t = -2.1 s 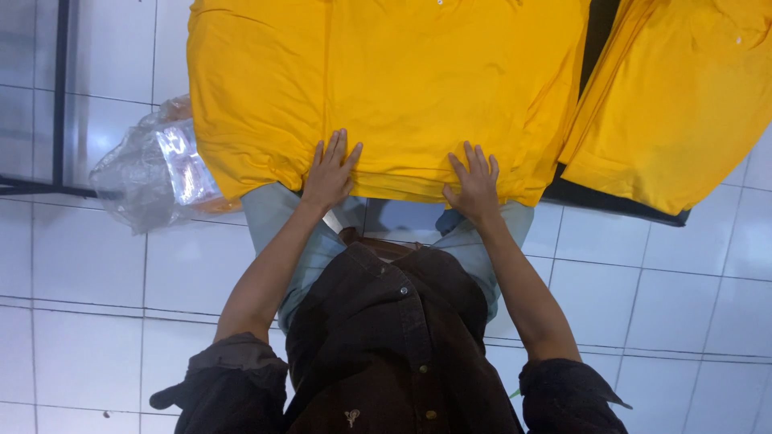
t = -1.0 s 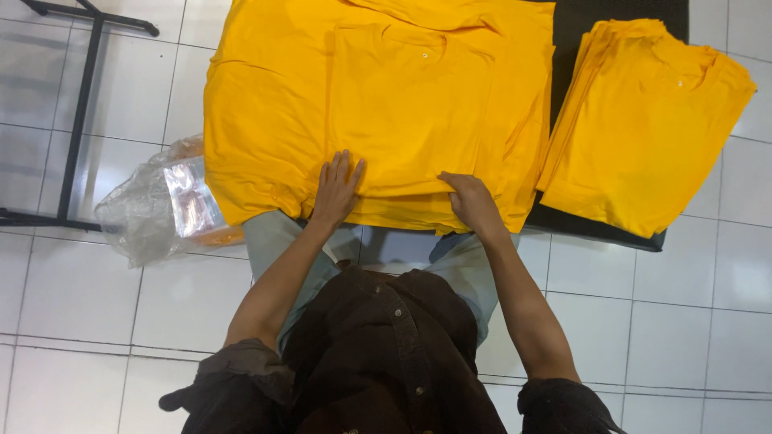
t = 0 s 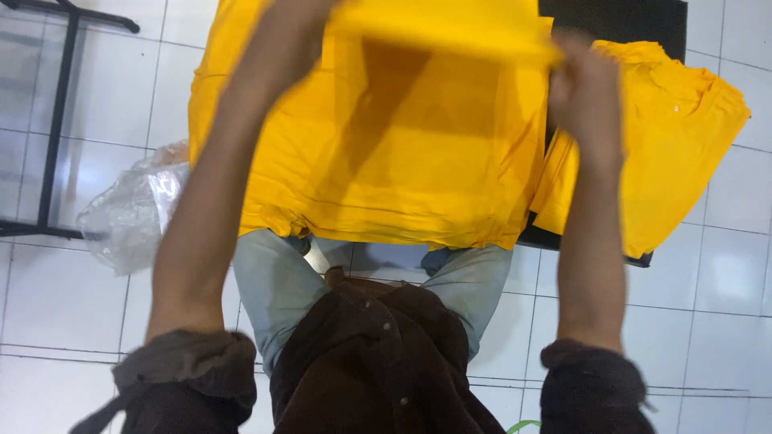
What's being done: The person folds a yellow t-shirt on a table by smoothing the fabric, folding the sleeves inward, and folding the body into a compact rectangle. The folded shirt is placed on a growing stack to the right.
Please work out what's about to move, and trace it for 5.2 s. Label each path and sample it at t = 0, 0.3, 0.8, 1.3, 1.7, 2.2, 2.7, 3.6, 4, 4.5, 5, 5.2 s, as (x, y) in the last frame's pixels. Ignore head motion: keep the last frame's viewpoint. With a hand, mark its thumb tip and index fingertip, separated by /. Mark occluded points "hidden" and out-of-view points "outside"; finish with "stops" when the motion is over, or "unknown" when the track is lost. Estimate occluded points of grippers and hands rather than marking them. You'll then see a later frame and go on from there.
yellow t-shirt: (434, 24) (412, 121) (407, 136) (412, 135) (410, 132) (419, 127) (557, 151) (630, 147) stops
left hand: (313, 51)/(348, 32) (318, 198)/(355, 183) (384, 100)/(370, 65) (359, 79)/(329, 63) (368, 55)/(359, 55) (377, 53)/(377, 51) (473, 120)/(483, 103) (629, 174)/(636, 137) (565, 225)/(580, 200) (355, 196)/(346, 168) (316, 203)/(310, 178) (312, 219)/(311, 199)
right hand: (560, 77)/(544, 43) (470, 211)/(455, 194) (439, 109)/(461, 91) (485, 93)/(505, 97) (476, 90)/(499, 88) (498, 79)/(498, 76) (692, 201)/(706, 177) (671, 139)/(693, 124) (620, 179)/(653, 170) (542, 197)/(578, 193) (391, 224)/(405, 178) (400, 231)/(401, 191)

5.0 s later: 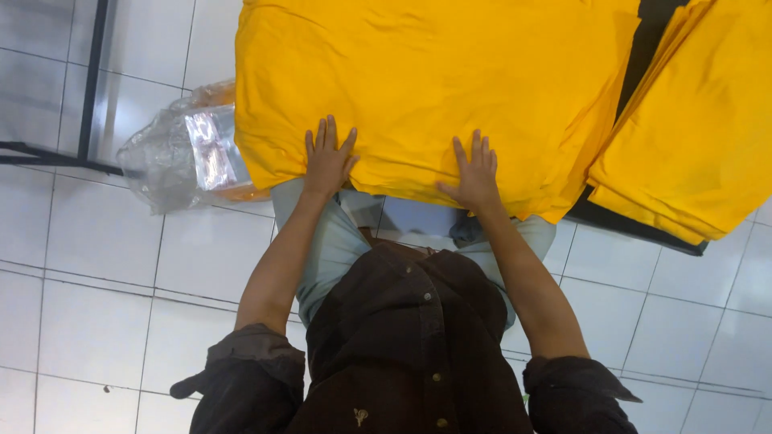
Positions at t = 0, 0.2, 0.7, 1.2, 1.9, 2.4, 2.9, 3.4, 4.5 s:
yellow t-shirt: (434, 78) (434, 78) (435, 75) (430, 67) (433, 75) (440, 41) (437, 64) (434, 84) (447, 77)
left hand: (360, 156)/(356, 129) (353, 173)/(354, 152) (343, 136)/(342, 137) (318, 151)/(330, 128) (298, 171)/(319, 146) (258, 55)/(270, 42) (262, 63)/(298, 41) (335, 183)/(353, 169) (262, 109)/(282, 88)
right hand: (436, 184)/(455, 136) (443, 193)/(450, 150) (423, 191)/(434, 149) (503, 171)/(490, 149) (525, 196)/(500, 180) (604, 118)/(589, 100) (742, 88)/(708, 58) (573, 202)/(551, 183) (605, 178)/(589, 150)

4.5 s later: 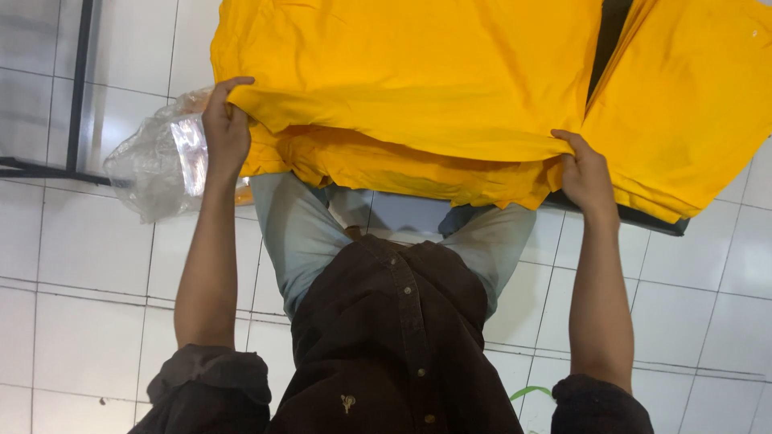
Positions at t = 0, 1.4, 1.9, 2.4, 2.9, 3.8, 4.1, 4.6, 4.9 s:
yellow t-shirt: (416, 66) outside (417, 59) (414, 65) (425, 63) (420, 26) (414, 38) (410, 56) (405, 59)
right hand: (570, 155)/(554, 130) (694, 30)/outside (532, 149)/(511, 136) (542, 168)/(522, 158) (537, 163)/(529, 155) (478, 68)/(507, 46) (478, 66)/(507, 46) (453, 126)/(473, 102) (382, 157)/(389, 118)

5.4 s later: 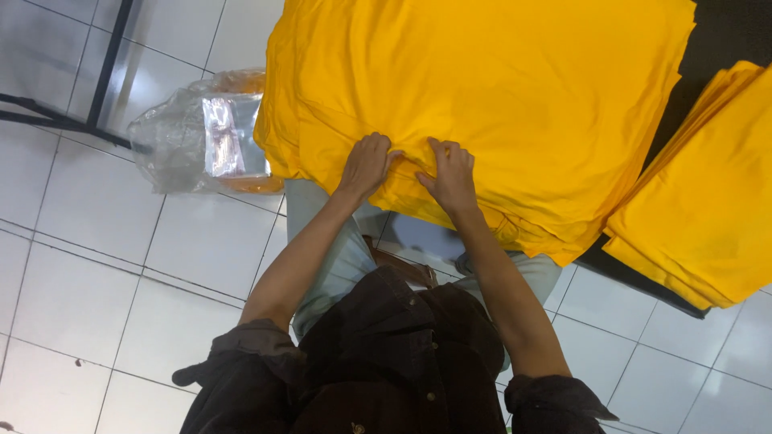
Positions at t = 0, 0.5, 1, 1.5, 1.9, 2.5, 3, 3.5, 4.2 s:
yellow t-shirt: (470, 78) (478, 90) (493, 96) (503, 68) (495, 73) (493, 65) (491, 72) (477, 70) (483, 51)
left hand: (401, 151)/(389, 150) (368, 162)/(385, 136) (360, 152)/(384, 131) (370, 84)/(380, 74) (311, 86)/(299, 53) (318, 49)/(310, 50) (297, 62)/(297, 67) (289, 63)/(283, 70) (303, 67)/(295, 75)
right hand: (421, 166)/(430, 141) (496, 198)/(500, 171) (567, 209)/(579, 189) (617, 188)/(603, 167) (609, 174)/(627, 168) (616, 168)/(614, 179) (625, 173)/(628, 192) (629, 177)/(625, 188) (450, 103)/(450, 90)

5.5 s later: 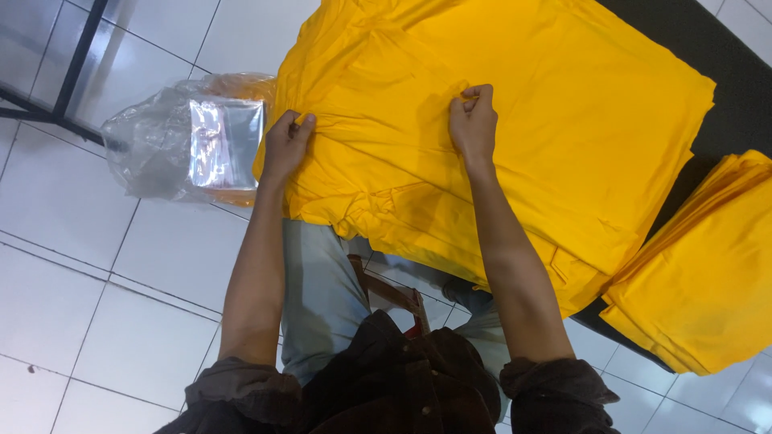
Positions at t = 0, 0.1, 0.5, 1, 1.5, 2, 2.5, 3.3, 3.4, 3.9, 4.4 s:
yellow t-shirt: (507, 121) (505, 119) (496, 115) (490, 102) (499, 110) (547, 126) (570, 133) (538, 129) (529, 125) stops
left hand: (311, 111)/(309, 127) (313, 116)/(309, 127) (309, 127)/(305, 118) (305, 118)/(304, 116) (303, 116)/(294, 108) (457, 144)/(458, 131) (471, 162)/(459, 131) (346, 147)/(325, 138) (347, 137)/(326, 135) (341, 129)/(334, 131) (356, 122)/(357, 121)
right hand: (460, 102)/(463, 101) (455, 101)/(463, 101) (420, 69)/(421, 51) (403, 22)/(410, 20) (534, 155)/(551, 141) (626, 239)/(635, 230) (625, 259)/(655, 260) (619, 272)/(614, 277) (617, 265)/(601, 273) (624, 262)/(614, 266) (624, 255)/(614, 258)

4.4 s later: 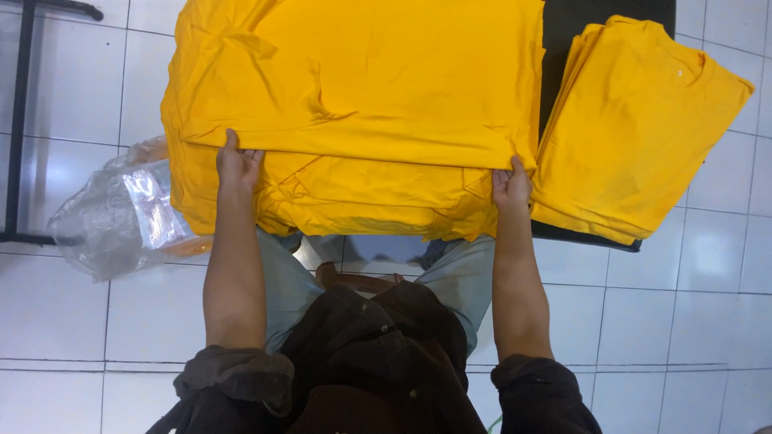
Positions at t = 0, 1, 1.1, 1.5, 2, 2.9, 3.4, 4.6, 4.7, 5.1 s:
yellow t-shirt: (380, 72) (375, 102) (376, 100) (373, 91) (367, 102) stops
left hand: (233, 125)/(241, 126) (229, 158)/(225, 156) (229, 159)/(225, 157) (274, 157)/(240, 151) (326, 141)/(282, 117) stops
right hand: (515, 152)/(513, 160) (517, 179)/(512, 187) (513, 183)/(511, 192) (512, 171)/(509, 161) (513, 153)/(514, 156) (378, 177)/(392, 151) (473, 163)/(508, 158) (527, 180)/(532, 176) (523, 180)/(530, 174) (421, 170)/(454, 155)

